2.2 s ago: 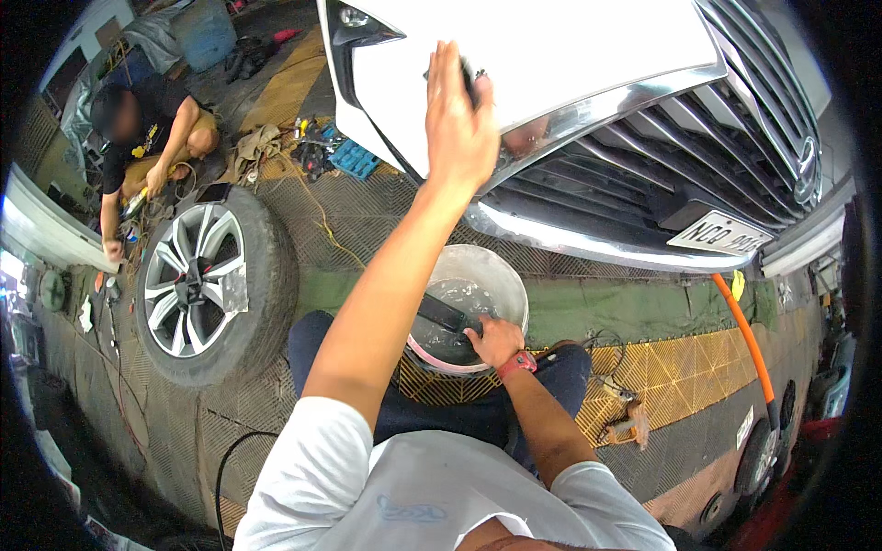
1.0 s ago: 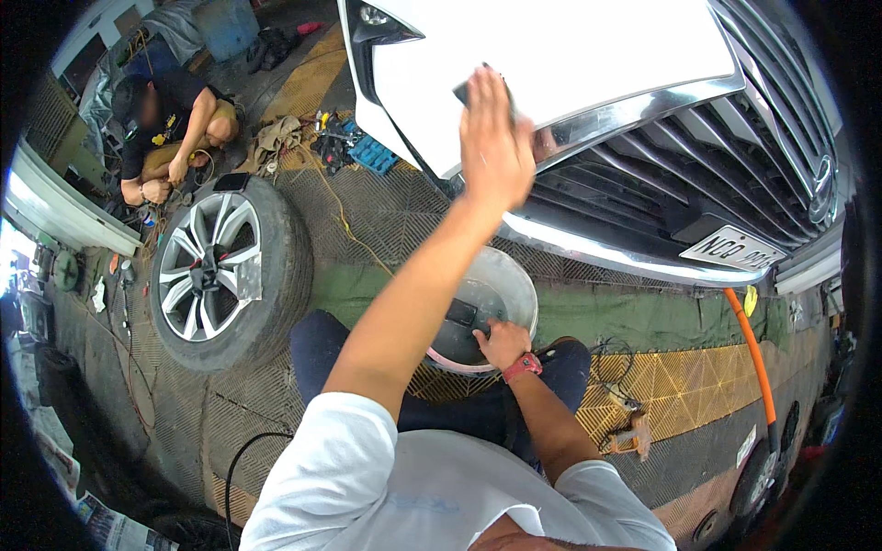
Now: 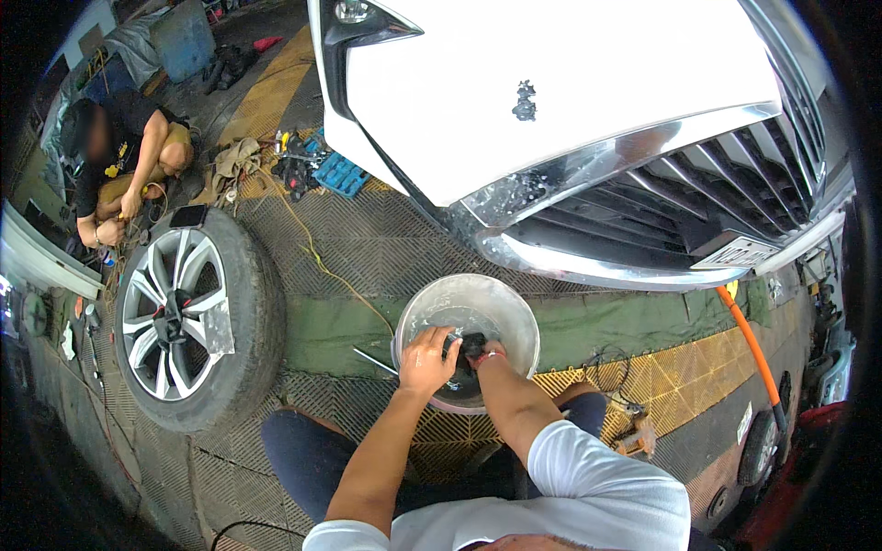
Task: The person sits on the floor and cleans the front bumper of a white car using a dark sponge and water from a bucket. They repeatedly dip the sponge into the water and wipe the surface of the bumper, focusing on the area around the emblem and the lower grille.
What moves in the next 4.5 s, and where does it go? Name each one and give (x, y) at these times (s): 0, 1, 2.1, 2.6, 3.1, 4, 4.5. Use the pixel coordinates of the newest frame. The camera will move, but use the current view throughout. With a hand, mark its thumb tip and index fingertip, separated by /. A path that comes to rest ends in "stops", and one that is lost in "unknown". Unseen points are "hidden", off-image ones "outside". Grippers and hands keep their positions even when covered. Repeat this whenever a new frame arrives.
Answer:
long black sanding block: (474, 344) (554, 215) (563, 77) (555, 127) (555, 79) (530, 133) (571, 82)
left hand: (459, 340)/(450, 332) (443, 354)/(442, 349) (452, 343)/(449, 342) (447, 340)/(444, 340) stops
right hand: (472, 335)/(469, 335) (583, 206)/(566, 152) (563, 134)/(531, 75) (562, 177)/(534, 131) (551, 125)/(526, 70) (540, 186)/(511, 132) (568, 135)/(545, 72)

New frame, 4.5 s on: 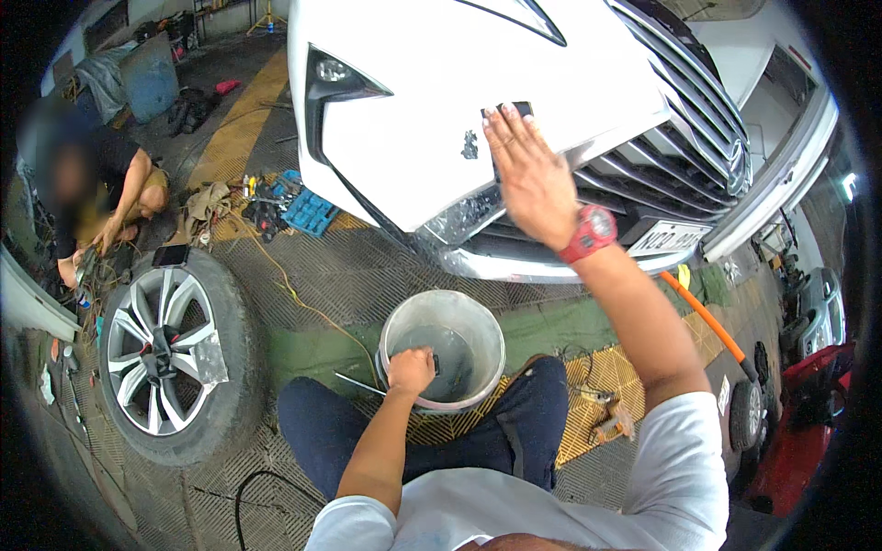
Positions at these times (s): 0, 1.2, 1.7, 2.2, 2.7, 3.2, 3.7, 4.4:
small black sanding sponge: (431, 364) (453, 117) (453, 199) (488, 138) (482, 168) (451, 175) (488, 153) (451, 188)
long black sanding block: (509, 129) (451, 359) stops
left hand: (431, 356)/(427, 357) (486, 135)/(457, 95) (479, 215)/(450, 173) (509, 181)/(497, 126) (495, 217)/(498, 164) (477, 214)/(463, 157) (520, 178)/(496, 126) (467, 205)/(451, 168)
right hand: (512, 167)/(492, 120) (451, 363)/(460, 357) (458, 356)/(468, 356) stops

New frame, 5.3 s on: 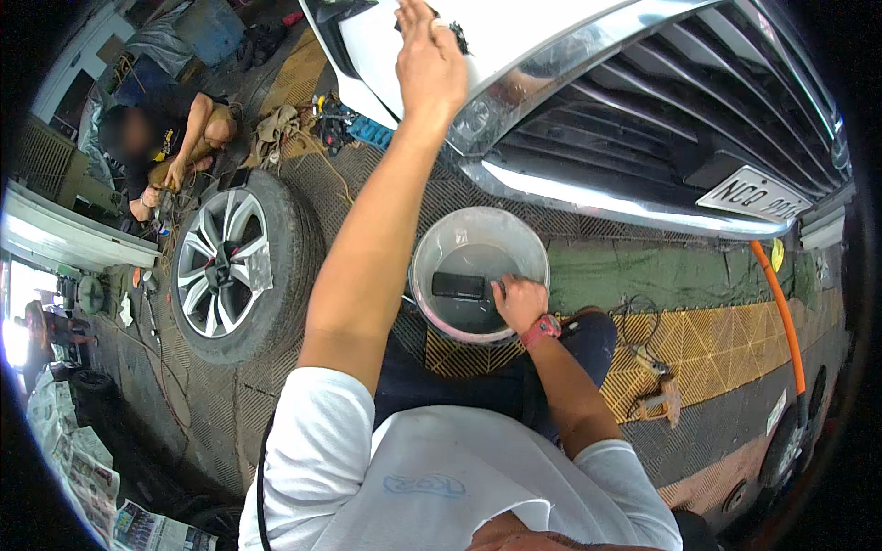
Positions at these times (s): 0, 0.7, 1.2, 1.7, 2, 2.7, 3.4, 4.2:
small black sanding sponge: (420, 23) (444, 154) (454, 221) (483, 42) (485, 58) (462, 106) hidden hidden
left hand: (441, 25)/outside (480, 303)/(475, 298) (460, 214)/(466, 209) (524, 63)/(478, 18) (523, 76)/(480, 28) (488, 116)/(458, 75) (456, 298)/(456, 281) (188, 449)/(181, 441)
right hand: (496, 285)/(508, 287) (496, 287)/(506, 291) (499, 281)/(509, 283) (514, 278)/(522, 278) (510, 279)/(519, 279) (508, 277)/(516, 276) (153, 311)/(160, 339) (147, 359)/(152, 393)

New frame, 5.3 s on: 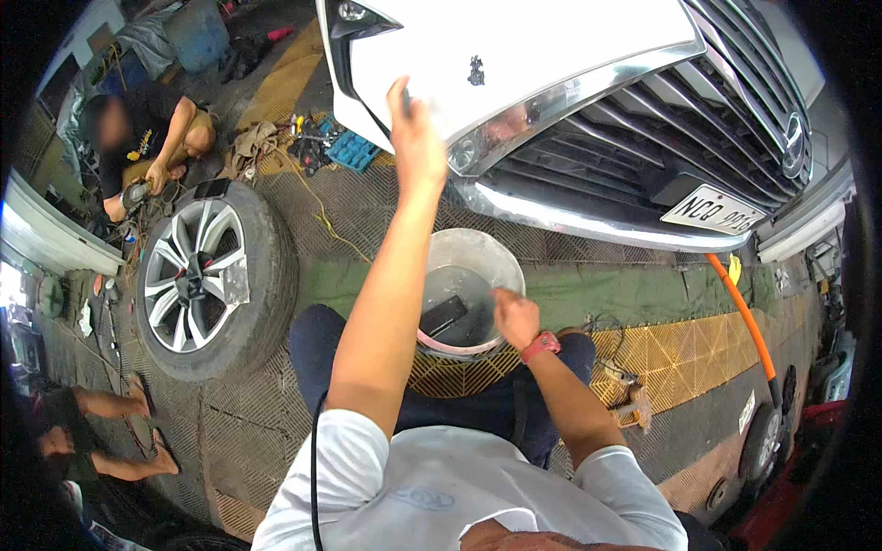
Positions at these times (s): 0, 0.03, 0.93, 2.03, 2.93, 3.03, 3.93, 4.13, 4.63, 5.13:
small black sanding sponge: (408, 103) (417, 77) (514, 87) (465, 81) (467, 108) (470, 106) (441, 71) (445, 79) (442, 65) (471, 95)
left hand: (425, 98)/(409, 78) (434, 82)/(411, 61) (517, 140)/(534, 91) (488, 94)/(454, 50) (496, 118)/(470, 73) (500, 119)/(474, 73) (445, 61)/(421, 53) (451, 63)/(434, 69) (462, 58)/(446, 62) (482, 78)/(459, 80)
right hand: (499, 298)/(497, 292) (492, 301)/(490, 295) (479, 311)/(480, 304) stops

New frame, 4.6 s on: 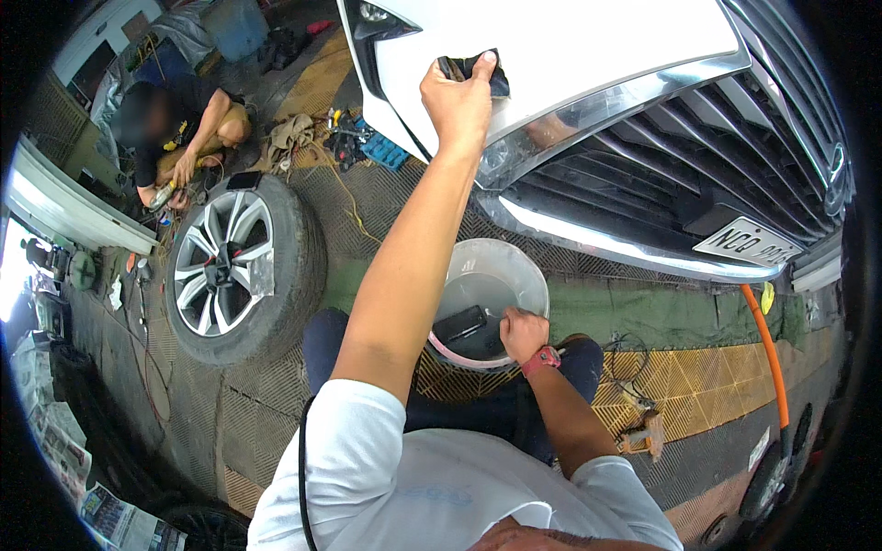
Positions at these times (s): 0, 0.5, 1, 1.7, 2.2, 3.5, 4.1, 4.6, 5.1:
small black sanding sponge: (475, 74) (506, 107) (465, 208) hidden hidden hidden hidden hidden hidden
left hand: (496, 68)/(480, 72) (517, 90)/(494, 91) (484, 208)/(460, 192) (354, 223)/(354, 222) (373, 258)/(366, 255) (188, 478)/(196, 460) (205, 502)/(207, 495) (207, 505)/(213, 495) (218, 488)/(222, 483)
right hand: (505, 321)/(507, 315) (508, 319)/(512, 318) (518, 310)/(516, 304) (502, 326)/(504, 319) (497, 326)/(499, 320) outside outside outside outside

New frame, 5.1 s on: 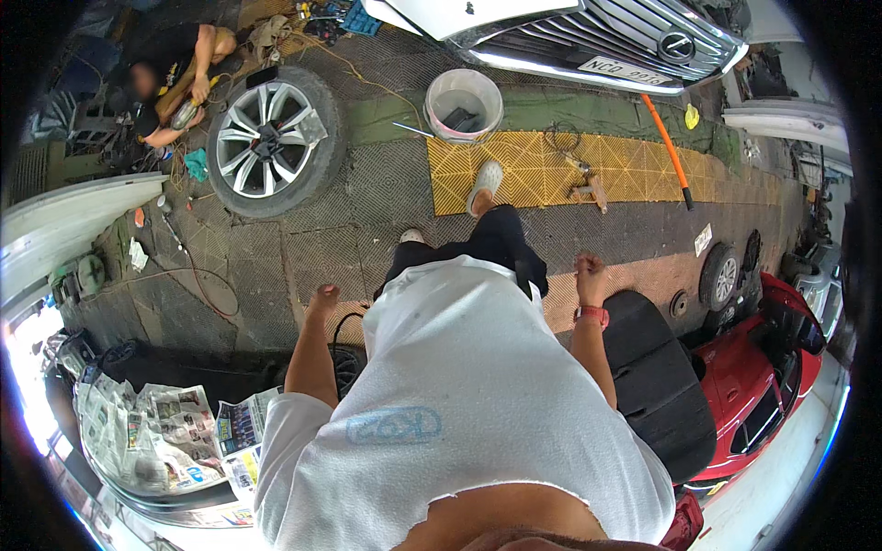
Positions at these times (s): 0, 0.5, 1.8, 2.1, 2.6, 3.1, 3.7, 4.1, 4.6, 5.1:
dark gray cloth: hidden hidden (479, 112) (479, 115) (468, 112) (484, 100) (461, 102) (458, 106) (473, 107) (472, 111)
left hand: (334, 287)/(332, 286) (441, 186)/(435, 181) (483, 194)/(478, 193) (474, 161)/(470, 161) (466, 130)/(454, 118) (474, 116)/(459, 101) (469, 106)/(451, 101) (455, 111)/(437, 100) (484, 113)/(466, 102) (456, 96)/(457, 104)
right hand: (580, 257)/(579, 255) (522, 152)/(521, 146) (475, 109)/(477, 103) (462, 136)/(460, 126) (480, 117)/(479, 114) (502, 86)/(500, 87) (469, 103)/(476, 104) (488, 109)/(491, 107) (477, 84)/(463, 102) (476, 93)/(475, 102)

